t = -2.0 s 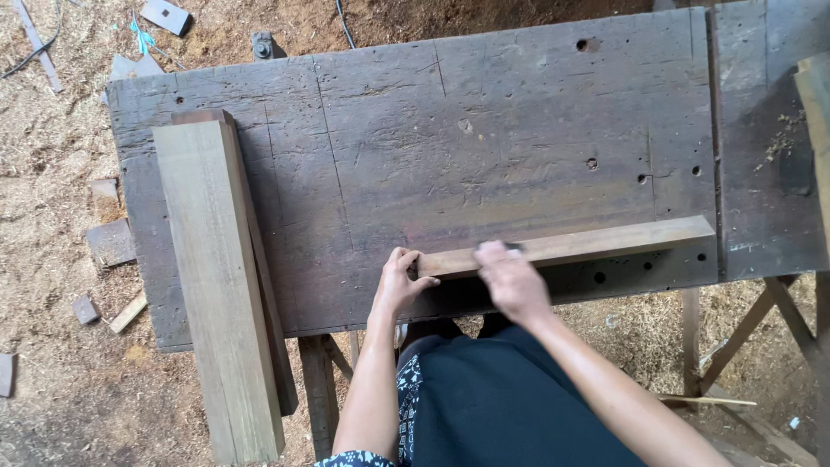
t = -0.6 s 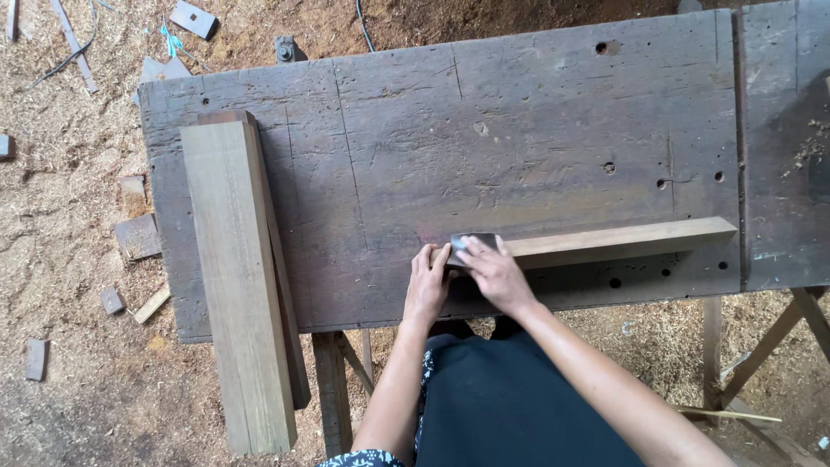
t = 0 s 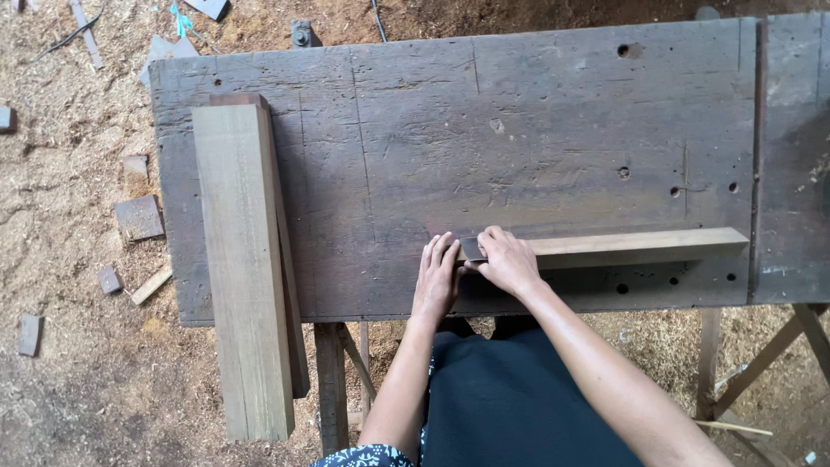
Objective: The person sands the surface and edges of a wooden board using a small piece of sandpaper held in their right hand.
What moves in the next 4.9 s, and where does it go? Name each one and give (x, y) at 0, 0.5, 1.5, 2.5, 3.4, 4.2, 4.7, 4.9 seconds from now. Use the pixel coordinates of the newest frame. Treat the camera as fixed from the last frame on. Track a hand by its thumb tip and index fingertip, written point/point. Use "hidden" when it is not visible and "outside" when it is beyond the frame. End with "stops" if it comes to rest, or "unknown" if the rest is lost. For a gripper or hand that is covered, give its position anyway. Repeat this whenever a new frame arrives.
narrow wooden board: (597, 248) (596, 247) (591, 240) (587, 240) (578, 236) (587, 241) (589, 247) (588, 250)
small dark piece of sandpaper: (477, 250) (485, 243) (492, 235) (490, 235) (476, 242) (534, 236) (546, 242) (539, 245)
left hand: (461, 268)/(456, 241) (464, 264)/(458, 240) (461, 258)/(439, 229) (459, 254)/(450, 224) (445, 257)/(438, 226) (465, 269)/(461, 232) (466, 269)/(468, 239) (458, 271)/(466, 241)
right hand: (469, 264)/(487, 252) (474, 259)/(474, 233) (468, 249)/(469, 230) (470, 251)/(469, 234) (460, 267)/(452, 245) (508, 253)/(511, 227) (519, 261)/(523, 235) (518, 273)/(516, 245)

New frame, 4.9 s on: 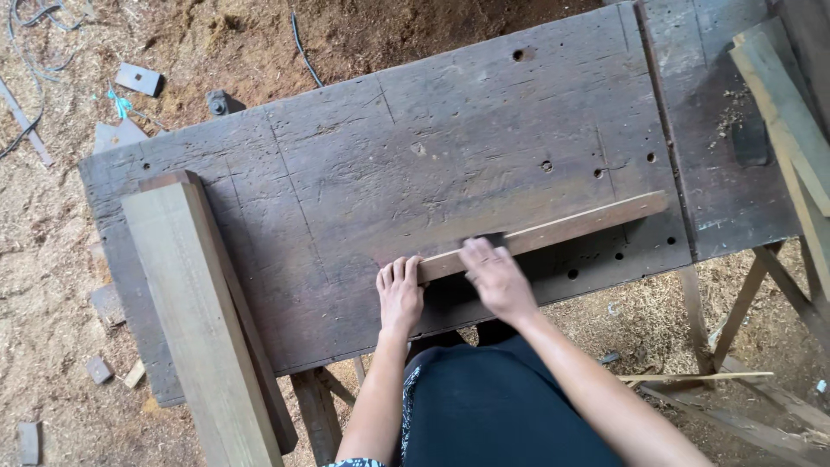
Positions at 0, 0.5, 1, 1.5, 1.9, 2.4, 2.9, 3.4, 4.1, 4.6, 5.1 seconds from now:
narrow wooden board: (532, 239) (528, 242) (515, 256) (510, 255) (511, 261) (511, 260) (500, 266) (498, 268) (493, 259) (486, 265) (481, 265)
small dark piece of sandpaper: (484, 246) (515, 238) (476, 255) (530, 239) (508, 254) (524, 246) (532, 246) (519, 252) (523, 246) (516, 257) (545, 244)
left hand: (418, 289)/(418, 258) (449, 286)/(439, 254) (430, 297)/(429, 268) (467, 299)/(455, 254) (469, 292)/(459, 259) (473, 284)/(461, 259) (480, 291)/(463, 257) (494, 299)/(474, 259) (471, 282)/(469, 251) (457, 287)/(458, 259) (471, 287)/(474, 251)
right hand: (472, 277)/(463, 251) (493, 256)/(491, 234) (464, 285)/(458, 264) (507, 258)/(506, 233) (494, 281)/(486, 259) (509, 266)/(503, 246) (515, 268)/(508, 248) (509, 280)/(501, 260) (505, 270)/(500, 249) (504, 285)/(497, 261) (521, 265)/(522, 239)

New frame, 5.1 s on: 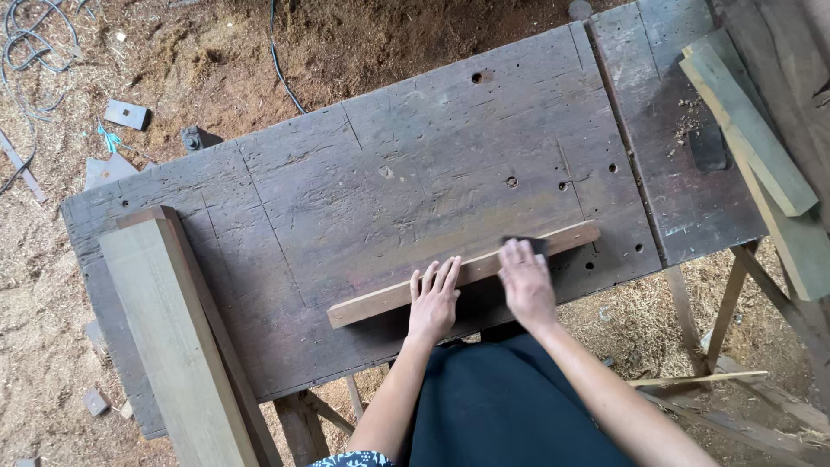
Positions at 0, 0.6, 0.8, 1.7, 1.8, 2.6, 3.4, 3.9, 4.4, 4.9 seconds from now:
small dark piece of sandpaper: (524, 248) (545, 237) (513, 248) (526, 252) (558, 238) (520, 250) (513, 254) (553, 242) (528, 249) (526, 245)
right hand: (502, 270)/(501, 245) (520, 254)/(522, 230) (504, 276)/(496, 252) (525, 272)/(516, 251) (544, 254)/(545, 236) (513, 273)/(507, 254) (509, 279)/(504, 256) (540, 263)/(541, 243) (517, 272)/(517, 249) (523, 270)/(516, 253)

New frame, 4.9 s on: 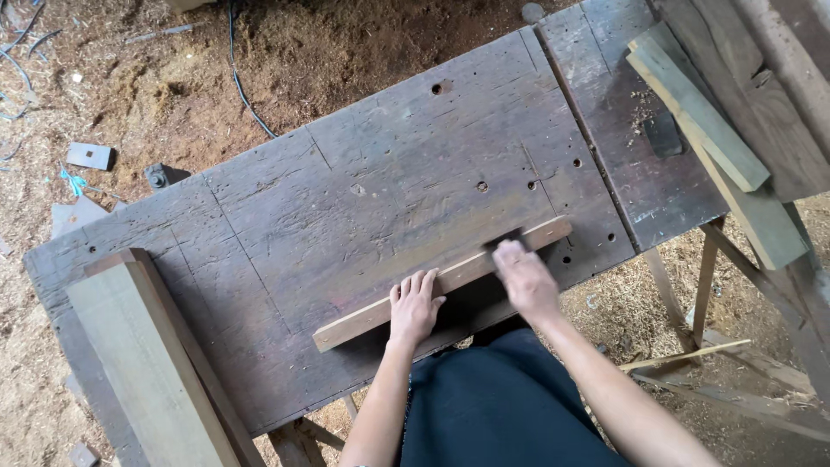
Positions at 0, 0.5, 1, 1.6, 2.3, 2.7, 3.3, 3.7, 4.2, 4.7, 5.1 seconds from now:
small dark piece of sandpaper: (506, 245) (532, 238) (504, 251) (520, 244) (536, 229) (554, 225) (518, 243) (517, 239) (512, 246) (472, 265) (470, 268)
right hand: (506, 271)/(498, 254) (519, 256)/(521, 235) (499, 279)/(496, 256) (506, 262)/(508, 242) (526, 243)/(525, 224) (535, 245)/(533, 229) (516, 267)/(505, 250) (513, 258)/(505, 240) (503, 265)/(498, 244) (471, 291)/(460, 272) (478, 293)/(460, 276)

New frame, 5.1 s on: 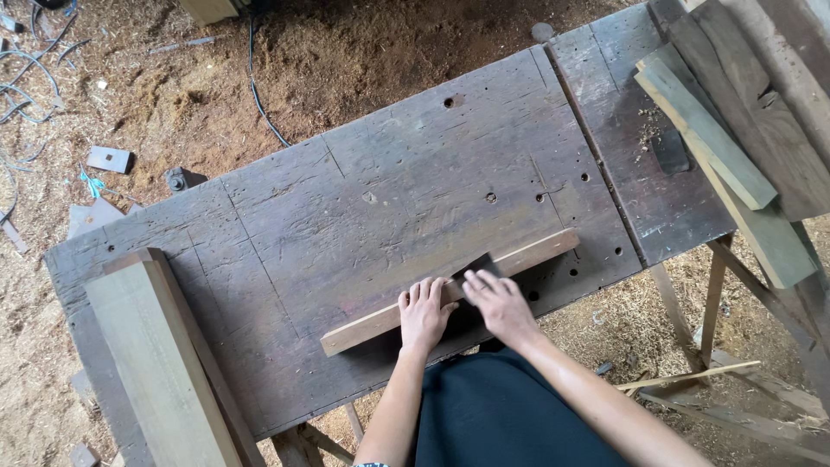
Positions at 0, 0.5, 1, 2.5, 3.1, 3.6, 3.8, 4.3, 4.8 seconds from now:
small dark piece of sandpaper: (477, 275) (497, 275) (497, 275) (520, 265) (550, 260) (500, 279) (530, 261) (489, 283) (532, 261)
left hand: (457, 304)/(441, 278) (460, 307)/(448, 274) (459, 306)/(449, 277) (458, 303)/(450, 275) (461, 305)/(455, 269) stops
right hand: (485, 300)/(467, 283) (495, 302)/(483, 280) (496, 298)/(486, 280) (504, 283)/(508, 260) (537, 275)/(539, 252) (495, 301)/(486, 275) (515, 284)/(521, 257) (488, 308)/(478, 283) (520, 281)/(525, 257)

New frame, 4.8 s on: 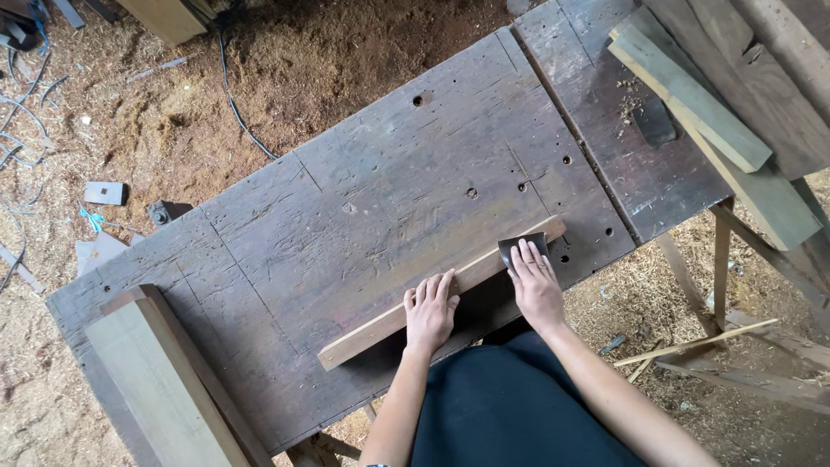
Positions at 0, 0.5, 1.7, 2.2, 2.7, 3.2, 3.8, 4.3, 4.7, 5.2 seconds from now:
small dark piece of sandpaper: (523, 250) (495, 273) (525, 248) (497, 268) (496, 265) (549, 228) (524, 240) (544, 230) (507, 254) (484, 280)
right hand: (513, 272)/(516, 247) (494, 296)/(484, 273) (515, 267)/(516, 244) (495, 291)/(485, 267) (501, 289)/(488, 268) (534, 243)/(537, 223) (517, 266)/(511, 249) (528, 245)/(531, 224) (505, 274)/(495, 266) (495, 290)/(482, 273)

